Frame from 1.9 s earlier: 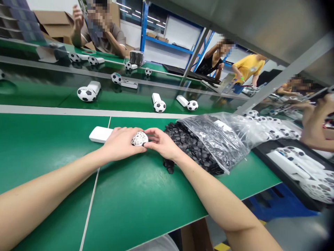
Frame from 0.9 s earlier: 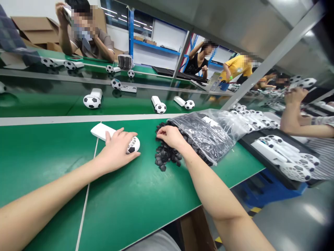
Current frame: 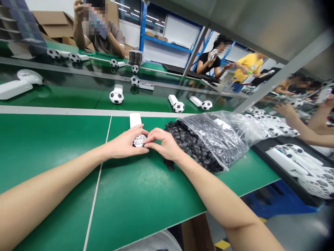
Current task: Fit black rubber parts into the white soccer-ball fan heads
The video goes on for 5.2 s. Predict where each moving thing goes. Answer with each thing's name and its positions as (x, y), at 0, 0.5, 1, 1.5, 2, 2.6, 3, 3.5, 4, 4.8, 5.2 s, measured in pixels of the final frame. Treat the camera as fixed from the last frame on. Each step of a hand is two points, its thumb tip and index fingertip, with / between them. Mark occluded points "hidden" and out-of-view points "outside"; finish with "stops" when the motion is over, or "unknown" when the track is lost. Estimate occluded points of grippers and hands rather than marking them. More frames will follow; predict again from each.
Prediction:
white soccer-ball handheld fan: (137, 131) (139, 132) (138, 131) (138, 131) (137, 131) (142, 132) (142, 132) (142, 136) (141, 134) (138, 137) (138, 137)
left hand: (148, 151)/(150, 139) (146, 151)/(151, 132) (149, 150)/(150, 134) (148, 148)/(149, 133) (149, 148)/(149, 137) (150, 152)/(151, 139) (145, 157)/(146, 138) (131, 151)/(139, 141) (131, 149)/(138, 138) (129, 152)/(139, 138) (129, 152)/(139, 139)
right hand: (145, 145)/(145, 145) (144, 148)/(149, 144) (145, 146)/(150, 142) (144, 145)/(149, 147) (145, 143)/(149, 145) (165, 133)/(166, 130) (164, 136)/(164, 138) (176, 126)/(175, 125) unknown

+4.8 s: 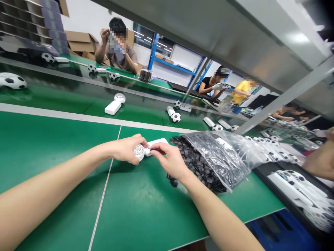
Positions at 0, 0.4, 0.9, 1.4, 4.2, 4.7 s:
white soccer-ball handheld fan: (149, 149) (149, 149) (150, 148) (150, 147) (140, 112) (140, 112)
white soccer-ball handheld fan: hidden hidden hidden hidden (126, 164) (133, 160)
left hand: (137, 162)/(147, 149) (138, 162)/(147, 150) (144, 164)/(148, 149) (143, 161)/(147, 150) (143, 180)/(143, 146) (155, 172)/(154, 145)
right hand: (151, 152)/(148, 151) (151, 154)/(147, 153) (145, 157)/(142, 157) (143, 156)/(148, 154) (168, 144)/(166, 143) (155, 167)/(153, 169)

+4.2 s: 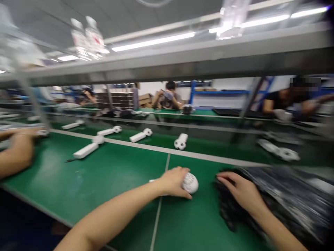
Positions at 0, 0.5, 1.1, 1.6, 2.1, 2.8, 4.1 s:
white soccer-ball handheld fan: (176, 183) (182, 180) (182, 179) (182, 180) (183, 180) (182, 171) (183, 170)
small black rubber patch: hidden (200, 189) (197, 186) (197, 186) (195, 187) (187, 181) (187, 180)
left hand: (192, 202)/(190, 171) (204, 198)/(200, 172) (201, 195)/(201, 173) (203, 192)/(201, 173) (196, 190)/(196, 170) (183, 174)/(197, 170) (202, 190)/(197, 172)
right hand: (214, 172)/(213, 171) (202, 191)/(201, 192) (198, 188)/(197, 171) (199, 187)/(197, 171) (214, 173)/(211, 171) (216, 186)/(220, 187) (197, 184)/(199, 185)

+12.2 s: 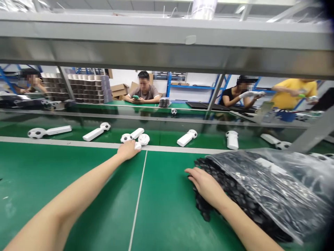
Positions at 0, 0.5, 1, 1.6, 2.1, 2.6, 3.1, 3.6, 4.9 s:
white soccer-ball handheld fan: (137, 144) (162, 182) (162, 177) (163, 178) (164, 179) (165, 182) (161, 175) (161, 174) (172, 170)
small black rubber patch: hidden (191, 171) (184, 177) (176, 182) (177, 183) (178, 189) (171, 183) (171, 182) hidden
left hand: (141, 152)/(136, 147) (177, 190)/(174, 165) (184, 189)/(176, 166) (183, 188)/(178, 167) (182, 187)/(179, 169) (181, 191)/(180, 169) (166, 181)/(178, 166) (172, 185)/(179, 167) (182, 189)/(180, 169)
right hand: (191, 176)/(185, 174) (192, 174)/(186, 168) (186, 177)/(185, 178) (179, 185)/(181, 172) (177, 185)/(179, 170) (187, 171)/(186, 165) (194, 170)/(191, 172) (188, 177)/(186, 177) (201, 171)/(200, 172)

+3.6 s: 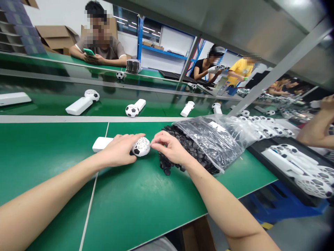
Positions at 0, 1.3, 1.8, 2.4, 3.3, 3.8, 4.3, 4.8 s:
white soccer-ball handheld fan: (123, 146) (134, 140) (141, 140) (141, 141) (142, 139) (142, 139) (144, 140) (145, 141)
left hand: (137, 154)/(145, 136) (146, 156)/(146, 137) (140, 159)/(149, 142) (146, 159)/(149, 144) (146, 156)/(149, 145) stops
right hand: (153, 144)/(151, 145) (166, 137)/(166, 137) (165, 140)/(160, 139) (150, 151)/(149, 150) (144, 155)/(150, 150) (145, 152)/(150, 150) (155, 137)/(158, 140) (165, 138)/(164, 138)

